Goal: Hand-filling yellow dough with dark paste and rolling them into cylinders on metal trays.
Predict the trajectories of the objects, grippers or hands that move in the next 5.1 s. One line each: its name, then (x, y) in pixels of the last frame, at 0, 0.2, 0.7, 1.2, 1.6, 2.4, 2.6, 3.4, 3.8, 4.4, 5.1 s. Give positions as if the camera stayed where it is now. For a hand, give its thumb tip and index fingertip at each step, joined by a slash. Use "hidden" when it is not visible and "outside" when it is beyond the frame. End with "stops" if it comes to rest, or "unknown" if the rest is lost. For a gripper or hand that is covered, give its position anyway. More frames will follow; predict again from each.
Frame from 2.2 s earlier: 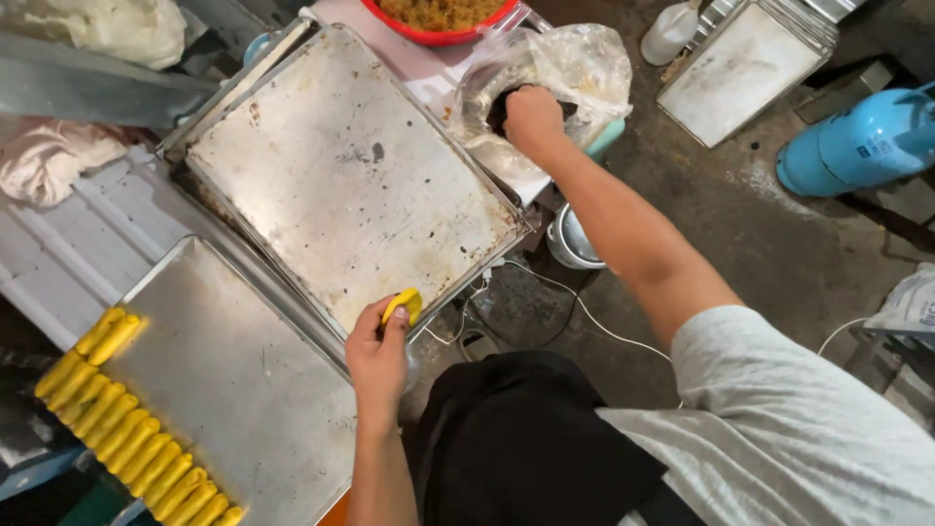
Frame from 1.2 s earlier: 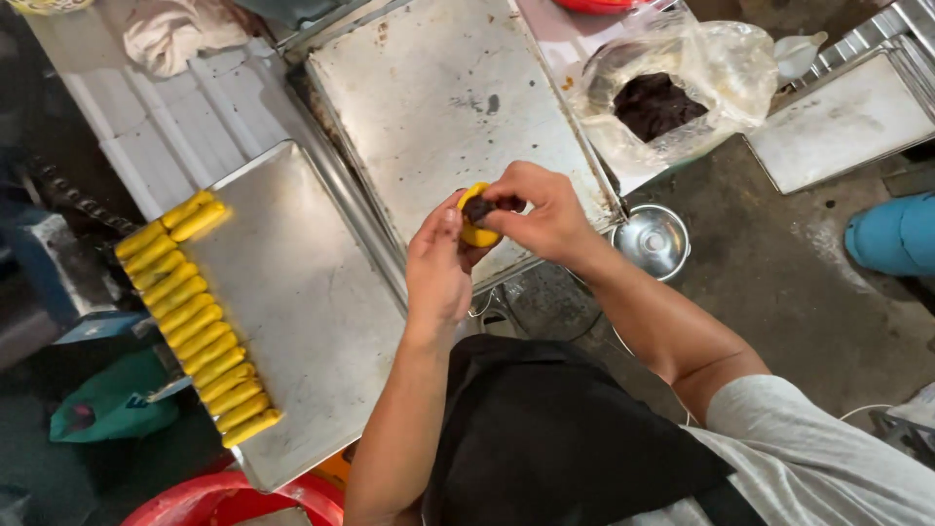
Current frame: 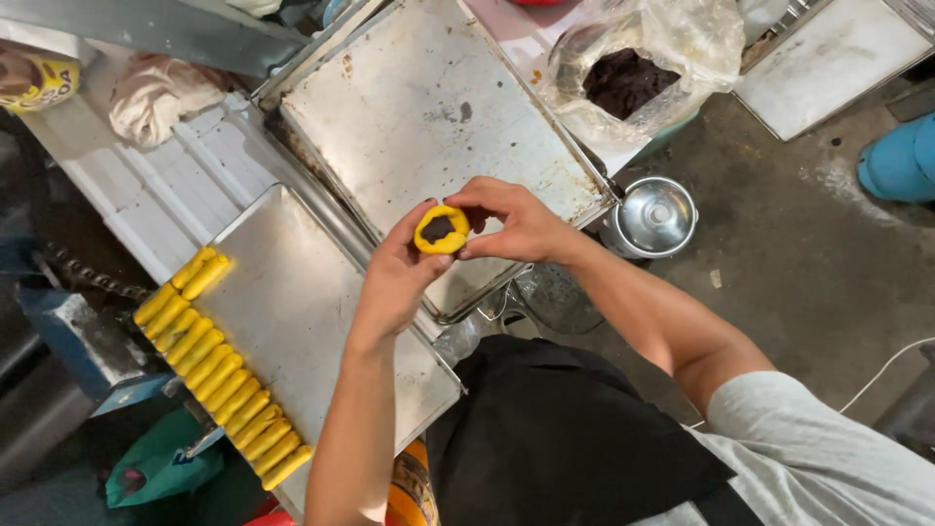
yellow dough piece: (441, 229) (442, 213) (448, 222) (440, 223) (438, 229) (435, 211) (439, 219) (448, 222) (447, 230) (454, 234) (432, 176)
small lump of dark paste: (438, 228) (435, 211) hidden hidden hidden (421, 192) (426, 199) hidden hidden hidden hidden
left hand: (449, 266)/(427, 203) (450, 236)/(443, 192) (447, 170)/(429, 136) (438, 173)/(416, 145) (516, 275)/(471, 242) (463, 269)/(444, 241) (467, 275)/(457, 248) (434, 240)/(442, 226) (442, 232)/(433, 223) (458, 250)/(438, 219) (443, 185)/(434, 168)
right hand: (457, 255)/(445, 200) (461, 236)/(466, 209) (503, 200)/(502, 184) (502, 195)/(502, 182) (402, 195)/(405, 184) (473, 252)/(447, 236) (476, 275)/(460, 261) (460, 223)/(450, 218) (451, 230)/(447, 212) (471, 237)/(458, 208) (490, 182)/(490, 146)

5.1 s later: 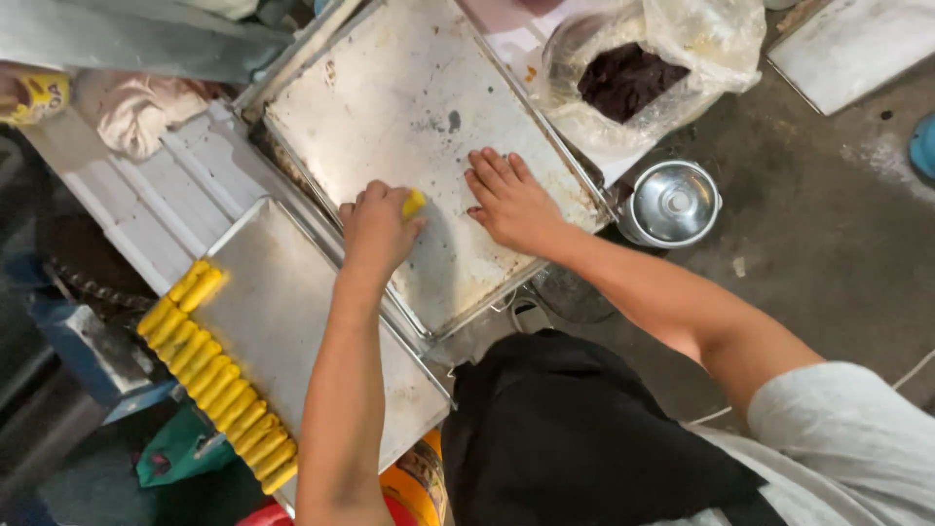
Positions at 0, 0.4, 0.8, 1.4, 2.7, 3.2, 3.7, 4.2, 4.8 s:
yellow dough piece: (411, 203) (438, 251) (408, 223) (365, 184) (409, 232) (405, 235) (428, 232) (417, 234) (405, 236)
left hand: (421, 214)/(411, 195) (490, 274)/(444, 235) (422, 122)/(366, 103) (442, 140)/(394, 114) (398, 263)/(386, 232) (397, 264)/(378, 227) (462, 264)/(414, 224) (461, 204)/(421, 174) (393, 255)/(383, 233)
right hand: (469, 210)/(468, 172) (474, 198)/(472, 165) (478, 198)/(472, 169) (471, 201)/(469, 174) outside (533, 3)/outside (469, 236)/(454, 201) (480, 238)/(470, 211) (420, 239)/(411, 223)

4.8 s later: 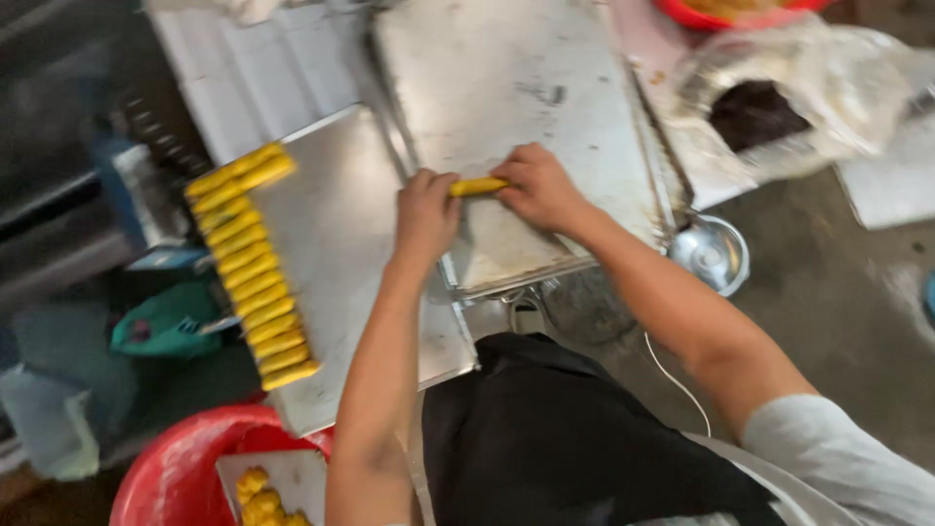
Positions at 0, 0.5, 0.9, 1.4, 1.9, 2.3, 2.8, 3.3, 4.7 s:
yellow dough piece: (476, 187) (274, 193) (260, 185) (246, 208) stops
yellow dough piece: hidden hidden hidden hidden hidden (301, 505) (285, 520) (359, 480) (523, 287)
clear plastic bag of dark paste: (777, 105) (777, 105) (777, 105) (777, 105) (777, 105) (777, 105) (777, 105) (777, 105) (748, 108)
left hand: (456, 202)/(456, 177) (277, 215)/(259, 196) (269, 206)/(245, 194) (197, 400)/(152, 404) (305, 508)/(282, 513) (306, 498)/(301, 502) outside (313, 483)/(348, 444) (522, 301)/(523, 281)
right hand: (492, 194)/(489, 176) (292, 192)/(279, 179) (279, 186)/(272, 174) (377, 269)/(376, 253) (346, 351)/(330, 342) (334, 448)/(322, 438) outside/(267, 514) (367, 486)/(367, 472) (799, 84)/(782, 42)

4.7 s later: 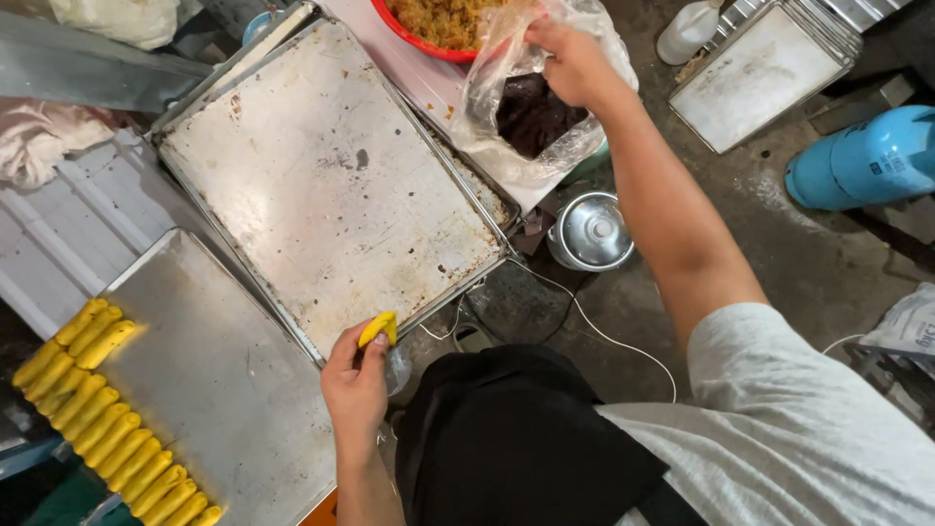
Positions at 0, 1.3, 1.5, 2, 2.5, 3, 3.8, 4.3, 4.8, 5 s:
yellow dough piece: (378, 329) (368, 349) (359, 342) (391, 303) (308, 381) (315, 351) (353, 287) (357, 287) stops
small lump of dark paste: hidden hidden (567, 87) (407, 282) (313, 378) (316, 350) hidden hidden hidden hidden
clear plastic bag of dark paste: (541, 96) (546, 98) (557, 113) stops
left hand: (382, 342)/(378, 323) (359, 353)/(359, 339) (353, 356)/(348, 335) (369, 306)/(372, 286) (299, 382)/(296, 355) (329, 401)/(295, 333) (341, 282)/(352, 273) (388, 230)/(339, 199) (376, 286)/(341, 248) (431, 339)/(384, 298)
right hand: (558, 67)/(529, 39) (562, 90)/(562, 76) (565, 98)/(562, 79) (419, 289)/(422, 263) (331, 379)/(320, 356) (349, 393)/(318, 345) (357, 321)/(364, 283) (398, 251)/(396, 236) (399, 245)/(397, 237) (371, 247)/(371, 235)

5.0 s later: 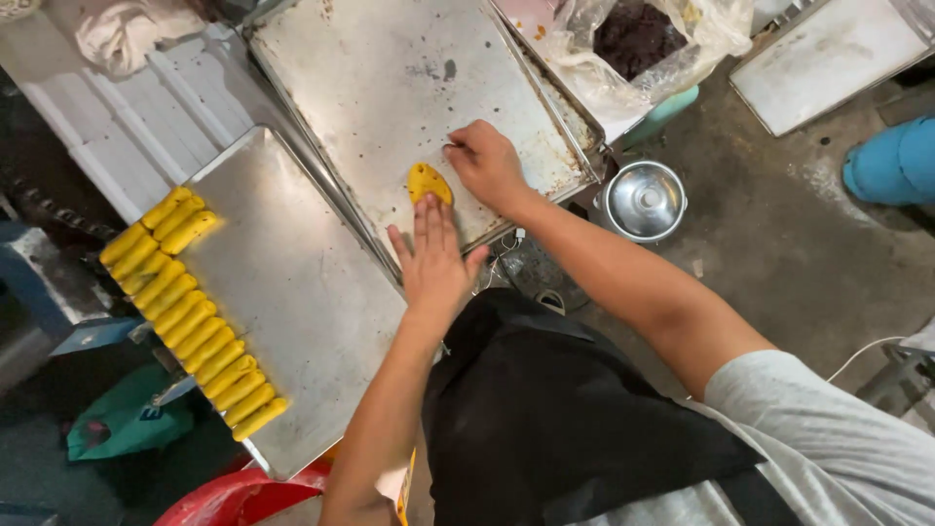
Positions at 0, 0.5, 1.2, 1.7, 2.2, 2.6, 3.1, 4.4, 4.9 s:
yellow dough piece: (428, 186) (417, 201) (420, 179) (429, 189) (430, 192) (427, 198) (433, 208) hidden hidden
stained metal tray: (419, 99) (419, 99) (419, 99) (419, 99) (419, 99) (419, 99) (419, 99) (446, 90) (424, 114)
left hand: (491, 250)/(448, 204) (490, 256)/(450, 211) (442, 241)/(438, 215) (407, 184)/(393, 159) (414, 181)/(404, 174) (431, 213)/(411, 179) (437, 229)/(424, 201) (453, 98)/(400, 70) (466, 146)/(419, 111)
right hand: (442, 149)/(445, 135) (349, 166)/(369, 148) (453, 249)/(445, 229) (427, 170)/(415, 137) (431, 169)/(425, 172) (437, 210)/(430, 185) (445, 230)/(434, 198) (484, 160)/(493, 119) (539, 82)/(547, 45)

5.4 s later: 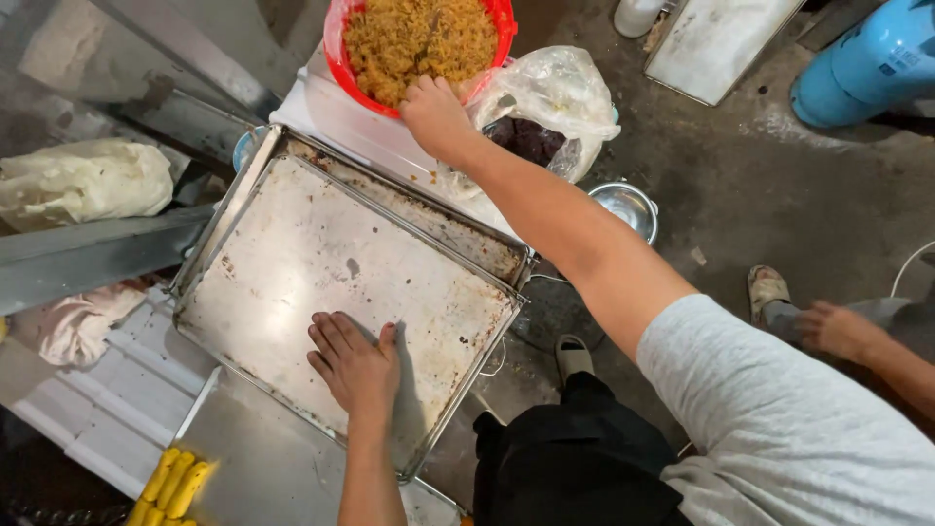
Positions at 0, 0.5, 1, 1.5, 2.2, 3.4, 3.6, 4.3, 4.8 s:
yellow dough piece: hidden hidden (377, 354) hidden hidden (282, 467) (213, 522) outside outside
red bowl of orange-brown filling: (419, 41) (374, 80) (375, 142) stops
left hand: (389, 325)/(333, 317) (393, 323)/(333, 314) (408, 350)/(355, 335) (348, 295)/(294, 296) (359, 299)/(313, 296) (287, 491)/(264, 476) outside outside outside
right hand: (410, 115)/(412, 113) (380, 159)/(384, 156) (402, 327)/(383, 303) (398, 342)/(382, 321) (399, 353)/(378, 329) (302, 460)/(284, 452) (232, 510)/(212, 512) (196, 515)/(177, 513) outside/(340, 522)

